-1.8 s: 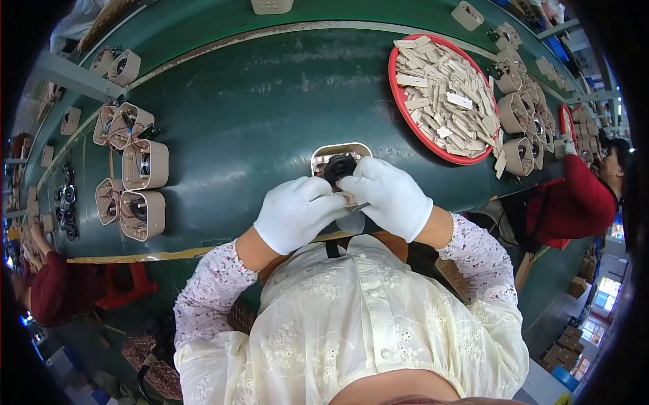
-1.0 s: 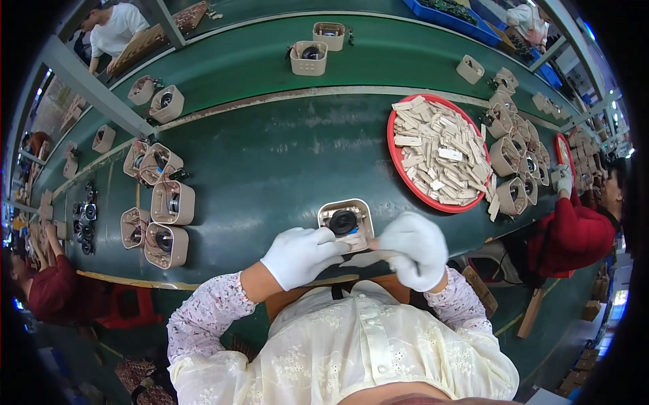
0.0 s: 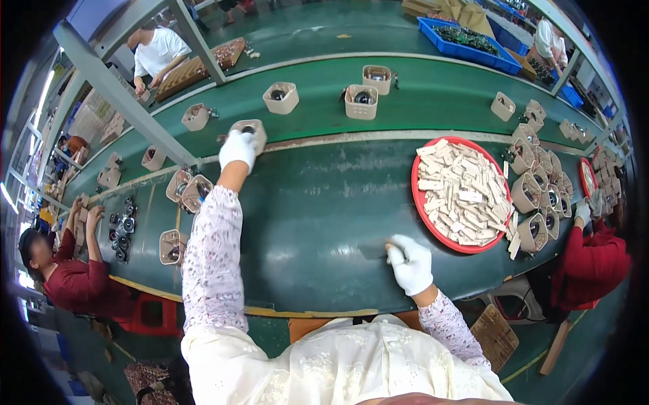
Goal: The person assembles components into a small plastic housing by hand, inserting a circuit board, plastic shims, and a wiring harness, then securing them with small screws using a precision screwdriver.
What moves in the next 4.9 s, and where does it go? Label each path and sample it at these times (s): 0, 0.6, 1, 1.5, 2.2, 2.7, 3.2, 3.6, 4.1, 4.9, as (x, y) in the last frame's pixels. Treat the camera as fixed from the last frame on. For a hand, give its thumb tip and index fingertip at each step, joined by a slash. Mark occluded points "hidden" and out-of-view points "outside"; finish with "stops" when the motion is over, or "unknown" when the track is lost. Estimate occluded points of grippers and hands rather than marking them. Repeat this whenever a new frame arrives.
beige speaker housing: (248, 136) (369, 257) (368, 261) (369, 259) (368, 264) (371, 264) (372, 265) (371, 266) (373, 264) (376, 268)
thin metal screwdriver: (400, 251) (385, 245) (386, 244) (414, 305) (385, 302) (387, 308) (380, 300) (391, 293) (428, 280) (441, 187)
clear plastic sheet: (371, 248) (358, 223) (358, 225) (394, 287) (380, 301) (377, 300) (380, 300) (377, 300) hidden hidden
small green circuit board: hidden (328, 277) (353, 302) (342, 278) (368, 282) (369, 283) (369, 284) hidden hidden (378, 282)
left hand: (252, 142)/(250, 140) (326, 265)/(334, 250) (355, 300)/(366, 287) (339, 284)/(349, 265) (370, 291)/(365, 277) (358, 295)/(371, 283) (363, 291)/(373, 274) (357, 294)/(370, 285) (367, 298)/(378, 286) (372, 299)/(377, 268)
right hand: (388, 248)/(388, 240) (375, 235)/(376, 224) (379, 235)/(376, 223) (412, 287)/(397, 281) (381, 291)/(383, 285) (389, 293)/(388, 289) (389, 288)/(388, 287) (390, 286)/(383, 285) (415, 271)/(395, 272) (430, 185)/(428, 178)

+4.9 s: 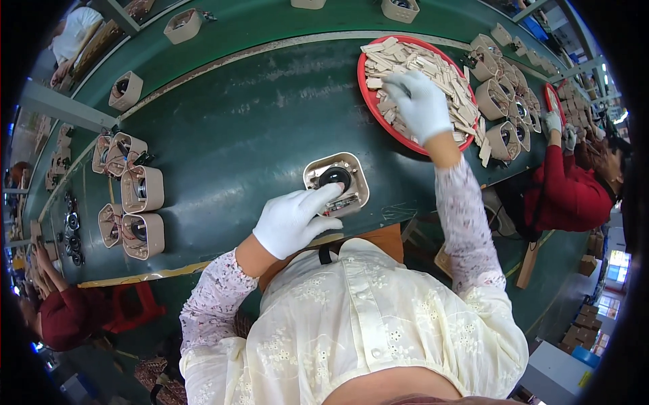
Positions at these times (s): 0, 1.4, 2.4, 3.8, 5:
beige speaker housing: (336, 184) (329, 183) (316, 144) (303, 18) (303, 18)
beige speaker housing: (126, 90) (126, 90) (126, 90) (317, 184) (313, 188)
thin metal screwdriver: (403, 89) (356, 211) (383, 193) (346, 157) (349, 231)
clear plastic sheet: hidden (351, 225) (346, 200) (304, 138) (333, 218)
small green circuit board: hidden hidden hidden (284, 178) (300, 203)
beige plastic shim: hidden (341, 207) (333, 162) hidden hidden
left hand: (337, 225)/(337, 186) (335, 220)/(348, 199) (325, 188)/(331, 169) (281, 177)/(285, 163) (299, 210)/(296, 204)
right hand: (388, 87)/(386, 79) (350, 201)/(342, 192) (360, 192)/(359, 188) (332, 145)/(325, 134) (353, 210)/(344, 208)

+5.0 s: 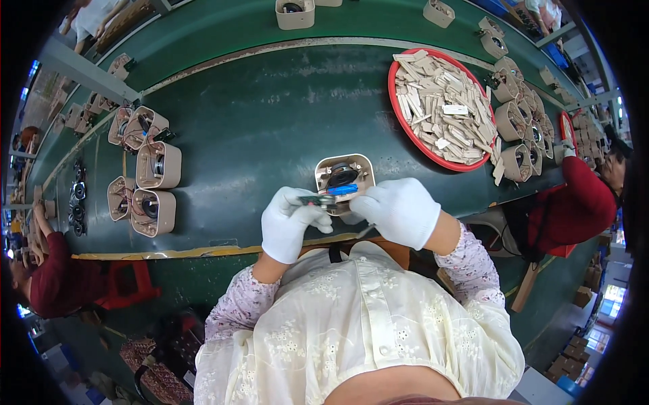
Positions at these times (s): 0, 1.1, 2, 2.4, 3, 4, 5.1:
beige speaker housing: (345, 183) (348, 181) (344, 185) (350, 176) (357, 179) (348, 175) (371, 162)
thin metal screwdriver: (364, 232) (358, 217) (400, 190) (414, 195) hidden (365, 209) (365, 210)
clear plastic sheet: (353, 217) (352, 226) (367, 211) (367, 211) (367, 211) (368, 218) (381, 206)
small green circuit board: (317, 200) hidden hidden hidden (352, 204) hidden hidden
left hand: (316, 207)/(313, 201) (328, 217)/(342, 201) (326, 225)/(339, 211) (341, 223)/(349, 210) (347, 223)/(351, 194) (354, 222)/(353, 174) (345, 218)/(360, 206)
right hand: (369, 212)/(361, 209) (364, 212)/(362, 203) (375, 201)/(367, 194) (393, 182)/(368, 187) (419, 132)/(415, 121) (368, 201)/(361, 195) (365, 203)/(359, 195)

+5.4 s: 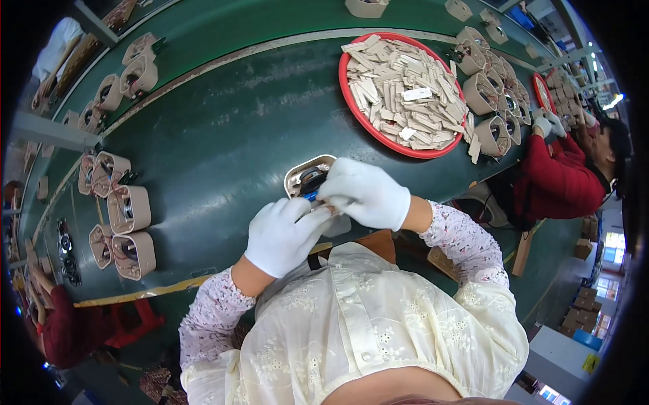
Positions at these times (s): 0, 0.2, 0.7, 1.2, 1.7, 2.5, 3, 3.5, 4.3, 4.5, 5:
beige speaker housing: (315, 185) (307, 198) (313, 207) (309, 214) (303, 205) outside stops
beige speaker housing: (109, 92) (109, 92) (109, 92) (109, 92) (109, 92) (109, 92) (154, 54) (286, 163) (318, 209) (327, 215) (306, 202)
thin metal screwdriver: (368, 190) (392, 171) (342, 205) (339, 209) (351, 232) (344, 179) (331, 181) (342, 168) (322, 173) (329, 171) (348, 251)
clear plastic sheet: (337, 226) (337, 226) (337, 226) (337, 226) (337, 226) (315, 204) (309, 197) (299, 186) (280, 164) (283, 162) (331, 231)
small green circuit board: hidden hidden hidden hidden hidden hidden hidden (233, 187) (281, 190) (294, 191) (286, 215)
beige plastic shim: (327, 207) (331, 205) (328, 221) (330, 223) (326, 215) hidden hidden hidden hidden hidden hidden
left hand: (319, 225)/(330, 212) (315, 226)/(325, 214) (308, 235)/(318, 225) (312, 236)/(317, 226) (308, 236)/(314, 224) (301, 88)/(307, 54) (160, 62)/(159, 57) (269, 205)/(278, 197) (300, 244)/(321, 237) (283, 207)/(305, 201) (283, 224)/(284, 212)
right hand: (334, 206)/(322, 199) (356, 171)/(344, 169) (353, 180)/(342, 170) (346, 179)/(337, 170) (345, 247)/(342, 211) (327, 181)/(328, 175) (323, 184)/(318, 175) (324, 164)/(319, 156) (314, 163)/(306, 149) (317, 163)/(307, 149) (355, 224)/(340, 221)

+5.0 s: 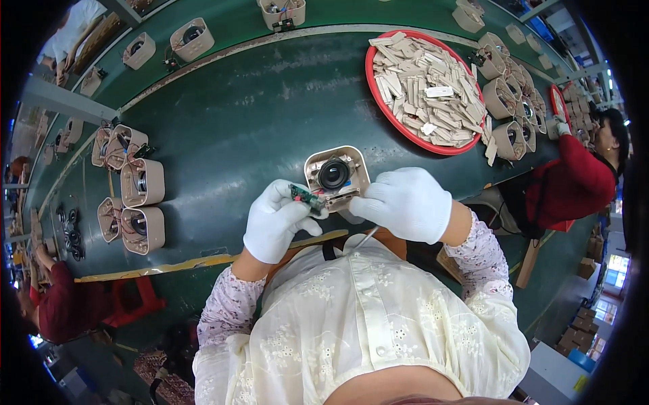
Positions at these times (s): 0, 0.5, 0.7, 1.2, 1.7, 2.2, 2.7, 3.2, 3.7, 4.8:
beige speaker housing: (337, 177) (334, 180) (341, 180) (340, 182) (337, 181) (338, 177) (342, 175) (344, 172) (339, 169) (286, 181)
thin metal screwdriver: (366, 238) (349, 223) (357, 222) (351, 224) (416, 193) hidden hidden hidden (350, 140) (381, 151)
small green circuit board: (306, 197) (330, 205) (332, 205) (336, 206) hidden hidden hidden (350, 195) hidden (299, 203)
left hand: (302, 207)/(305, 194) (335, 215)/(334, 199) (322, 218)/(343, 203) (335, 221)/(337, 179) (324, 221)/(342, 203) (336, 221)/(344, 206) (331, 222)/(344, 202) (343, 218)/(346, 186) (334, 216)/(337, 191) (289, 223)/(291, 196)
right hand: (375, 212)/(361, 207) (359, 213)/(357, 204) (365, 207)/(361, 204) (364, 210)/(359, 208) (378, 194)/(357, 185) (433, 180)/(393, 179) (372, 196)/(365, 196) (394, 90)/(404, 89) (362, 141)/(366, 138) (402, 165)/(394, 145)

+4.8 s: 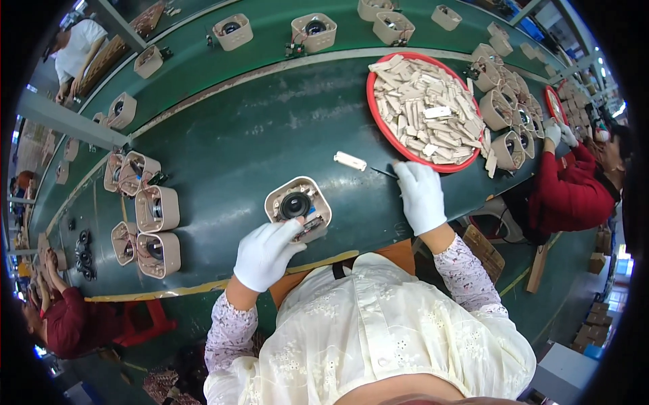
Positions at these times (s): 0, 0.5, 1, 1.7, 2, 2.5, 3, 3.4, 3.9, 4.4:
beige speaker housing: (298, 209) (301, 202) (307, 204) (328, 213) (330, 205) (331, 186) (377, 14) stops
beige speaker housing: (313, 31) (313, 31) (313, 31) (313, 31) (313, 31) (313, 31) (400, 23) (400, 30) (419, 189) (388, 219)
thin metal screwdriver: (384, 172) (345, 149) (345, 179) (345, 228) (351, 229) (381, 227) (367, 192) (378, 193) (374, 184) (362, 189)
clear plastic sheet: hidden hidden hidden (356, 245) (351, 245) (344, 209) (337, 173) (348, 174) (338, 172) (330, 174)
small green circuit board: (309, 227) (318, 217) (319, 220) hidden hidden hidden hidden hidden hidden hidden
small green circuit board: (295, 49) (295, 49) (295, 49) (295, 49) (295, 49) (295, 49) (295, 49) (295, 49) (295, 49) (353, 246)
beige plastic shim: (350, 160) (349, 160) (361, 238) (340, 234) (340, 229) hidden hidden hidden hidden hidden
left hand: (301, 247)/(302, 221) (311, 239)/(307, 202) (315, 242)/(311, 206) (334, 247)/(333, 206) (328, 244)/(341, 233) (323, 220)/(331, 209) (376, 30)/(374, 22) (364, 46)/(365, 43) (302, 221)/(311, 209) (331, 233)/(350, 218)
right hand: (405, 184)/(396, 166) (348, 168)/(357, 154) (377, 247)/(364, 238) (348, 228)/(344, 221) (347, 224)/(339, 214) (371, 225)/(364, 216) (355, 183)/(352, 177) (365, 180)/(365, 172) (361, 175)/(357, 164) (354, 173)/(353, 163)

